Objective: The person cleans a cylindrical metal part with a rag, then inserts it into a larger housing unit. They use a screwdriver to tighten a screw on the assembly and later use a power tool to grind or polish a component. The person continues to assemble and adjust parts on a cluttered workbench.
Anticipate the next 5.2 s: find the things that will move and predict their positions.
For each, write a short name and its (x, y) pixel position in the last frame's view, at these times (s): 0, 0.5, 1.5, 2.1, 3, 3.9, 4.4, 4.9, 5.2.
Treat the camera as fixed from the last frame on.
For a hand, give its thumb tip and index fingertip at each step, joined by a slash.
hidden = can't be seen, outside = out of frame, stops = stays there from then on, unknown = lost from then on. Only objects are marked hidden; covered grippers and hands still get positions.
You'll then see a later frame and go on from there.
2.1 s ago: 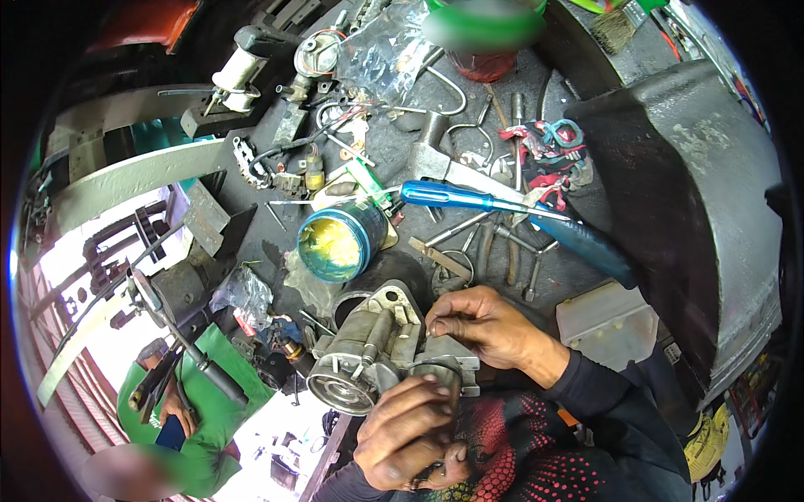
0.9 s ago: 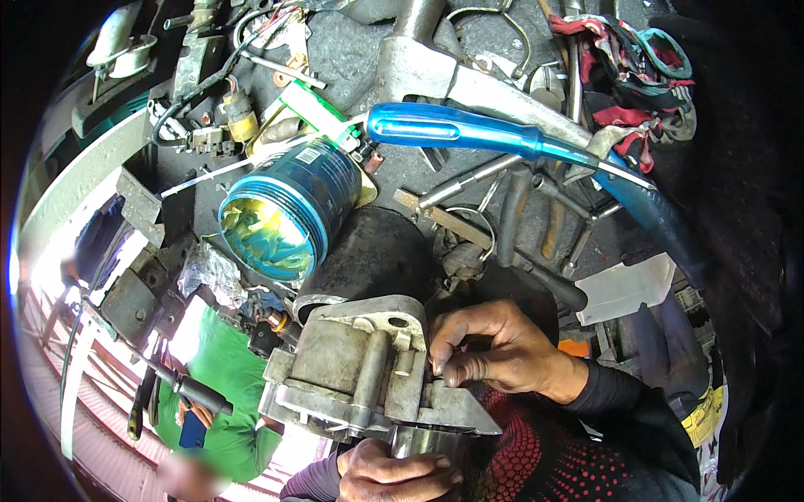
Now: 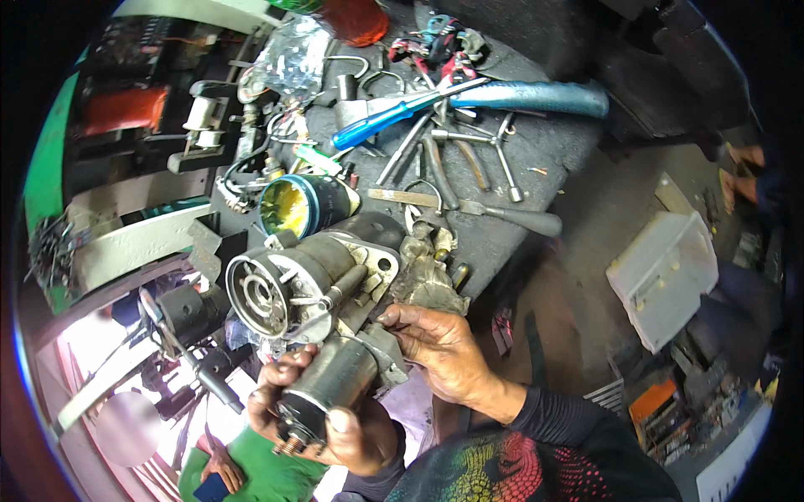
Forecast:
grey starter motor housing with cylindrical solenoid: (324, 314) (317, 320) (324, 321) (328, 319) (319, 315) (332, 337) (315, 344) (324, 309) (314, 313)
small steel screw: (383, 325) (356, 331) (363, 338) (357, 331) (356, 334) hidden hidden hidden hidden
left hand: (346, 422)/(258, 388) (283, 434)/(240, 409) (287, 412)/(254, 421) (287, 398)/(245, 412) (286, 406)/(245, 424) (311, 379)/(245, 422) (320, 358)/(254, 396) (274, 393)/(220, 417) (315, 376)/(225, 423)
right hand: (396, 340)/(381, 312) (368, 339)/(355, 324) (370, 332)/(365, 322) (361, 331)/(356, 320) (362, 328)/(357, 319) (420, 285)/(418, 271) (412, 326)/(406, 318) (378, 340)/(372, 337) (377, 367)/(375, 362)

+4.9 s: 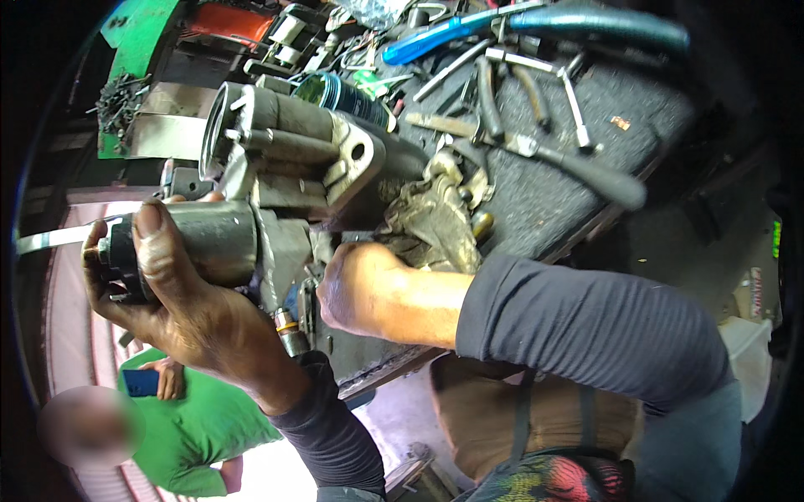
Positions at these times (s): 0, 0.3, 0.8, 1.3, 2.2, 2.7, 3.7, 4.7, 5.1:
grey starter motor housing with cylindrical solenoid: (274, 182) (263, 182) (258, 185) (253, 186) (234, 191) (227, 196) (235, 192) (244, 192) (267, 190)
small steel screw: hidden hidden (331, 231) (323, 235) (320, 238) (300, 249) hidden (293, 236) (305, 230)
left hand: (151, 214)/(109, 216) (189, 210)/(99, 210) (246, 214)/(130, 203) (237, 226)/(122, 207) (181, 228)/(104, 230) (176, 237)/(101, 219) (149, 242)/(114, 231) (186, 235)/(102, 226) (147, 225)/(120, 244)
right hand: (362, 311)/(360, 306) (338, 334)/(338, 325) (340, 231)/(345, 209) (339, 228)/(341, 228) (345, 240)/(333, 238) (328, 233)/(306, 243) (302, 229)/(296, 235) (301, 241)/(297, 238) (306, 215)/(312, 267)

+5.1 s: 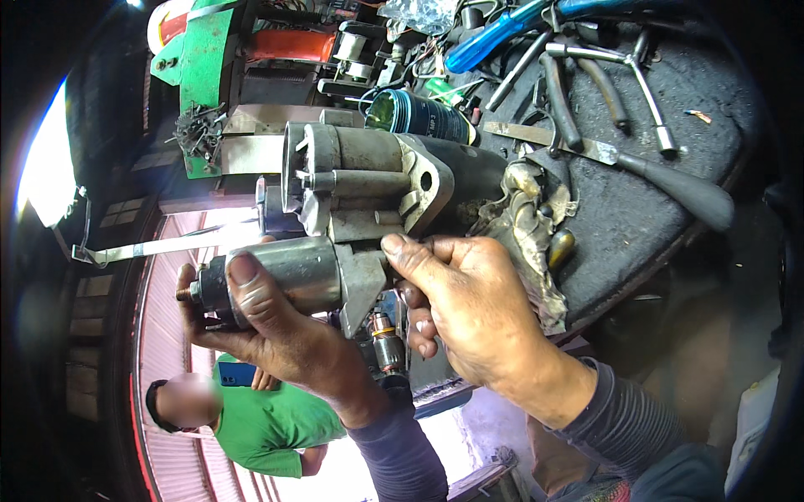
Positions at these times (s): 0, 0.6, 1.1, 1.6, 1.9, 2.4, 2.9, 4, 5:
grey starter motor housing with cylindrical solenoid: (345, 220) (328, 227) (326, 227) (327, 229) (314, 229) (294, 201) (274, 176) (338, 211) (322, 213)
blue-handled screwdriver: (500, 30) (500, 30) (500, 30) (500, 30) (500, 30) (500, 30) (437, 50) (210, 212) (260, 218)
left hand: (231, 264)/(211, 271) (249, 248)/(198, 262) (245, 250)/(206, 253) (258, 239)/(208, 253) (276, 255)/(205, 262) (386, 256)/(246, 263) (334, 220)/(233, 228) (282, 220)/(300, 226) (282, 227)/(280, 234)
right hand: (385, 242)/(394, 289) (395, 234)/(397, 269) (396, 227)/(404, 263) (401, 230)/(401, 261) (398, 227)/(405, 268) (535, 174)/(552, 185) (470, 41)/(453, 30) (206, 236)/(225, 51) (293, 231)/(362, 93)

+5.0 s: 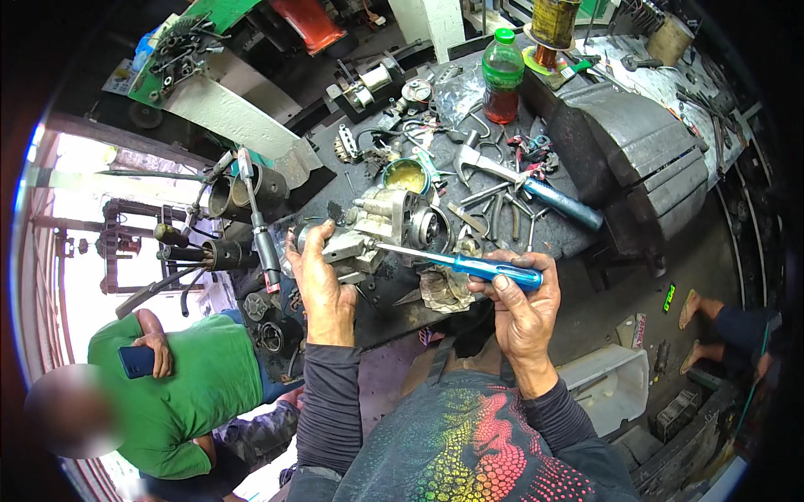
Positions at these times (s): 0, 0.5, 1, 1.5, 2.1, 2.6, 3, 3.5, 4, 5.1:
grey starter motor housing with cylindrical solenoid: (374, 230) (378, 231) (374, 235) (378, 242) stops
blue-handled screwdriver: (475, 266) (471, 273) (459, 284) (447, 295) (448, 297) (445, 299) (452, 302) (445, 299) (447, 288) (427, 291)
left hand: (325, 224)/(313, 226) (329, 229)/(306, 224) (329, 238)/(303, 231) (331, 245)/(302, 237) (326, 248)/(300, 237) (325, 248)/(301, 234) (333, 250)/(306, 238) stops
right hand: (499, 278)/(519, 259) (508, 287)/(512, 264) (505, 291)/(492, 280) (486, 324)/(483, 297) (467, 315)/(470, 299) (464, 311)/(476, 298) (467, 292)/(470, 294) (463, 301)/(463, 312) (461, 292)/(474, 301) (457, 315)/(460, 291)

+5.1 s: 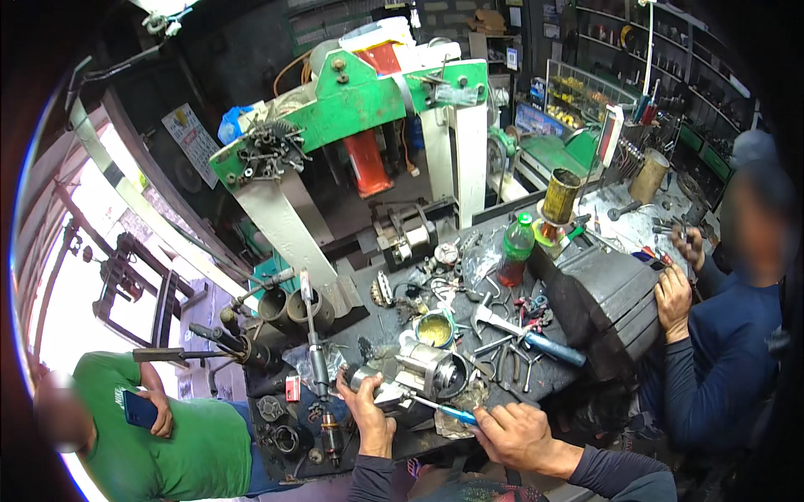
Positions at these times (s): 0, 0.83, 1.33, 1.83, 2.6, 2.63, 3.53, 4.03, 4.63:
blue-handled screwdriver: (456, 413) (470, 422) (461, 417) (465, 422) (473, 423) (473, 423) (473, 419) (472, 417) (482, 413)
right hand: (477, 431)/(481, 413) (486, 434)/(488, 418) (475, 428)/(476, 410) (478, 422)/(478, 429) (506, 418)/(496, 416) (506, 420)/(497, 416) (508, 413)/(503, 409) (506, 410)/(503, 408) (493, 431)/(499, 421)

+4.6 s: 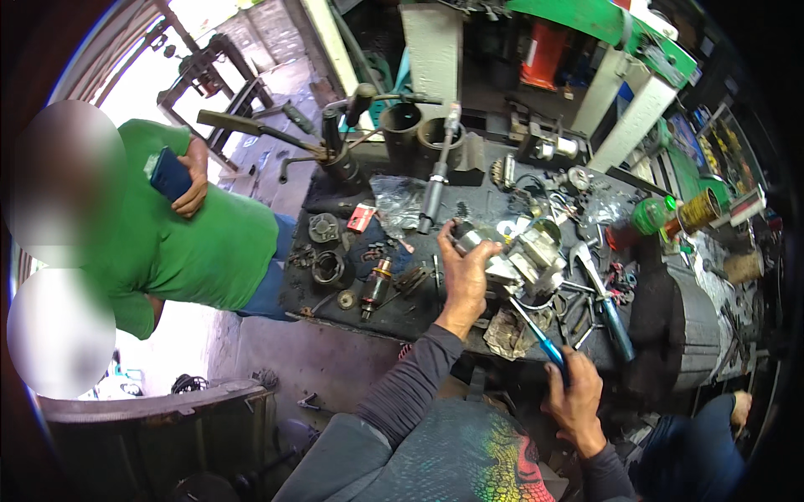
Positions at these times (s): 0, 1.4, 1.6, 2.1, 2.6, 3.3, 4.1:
grey starter motor housing with cylindrical solenoid: (519, 261) (578, 272) (637, 262) (662, 268) (583, 328) (617, 303) (634, 296)
blue-handled screwdriver: (545, 344) (605, 303) (605, 303) (605, 303) (605, 303) hidden hidden
left hand: (492, 245)/(458, 221) (583, 287)/(594, 224) (615, 304)/(648, 222) (547, 283)/(529, 232) (564, 349)/(579, 293) (606, 353)/(605, 277) (623, 335)/(629, 272)
right hand: (547, 367)/(556, 361) (609, 307)/(621, 274) (631, 260)/(628, 242) (754, 247)/(737, 212) (642, 358)/(615, 339) (586, 392)/(574, 388) (601, 390)/(597, 387)

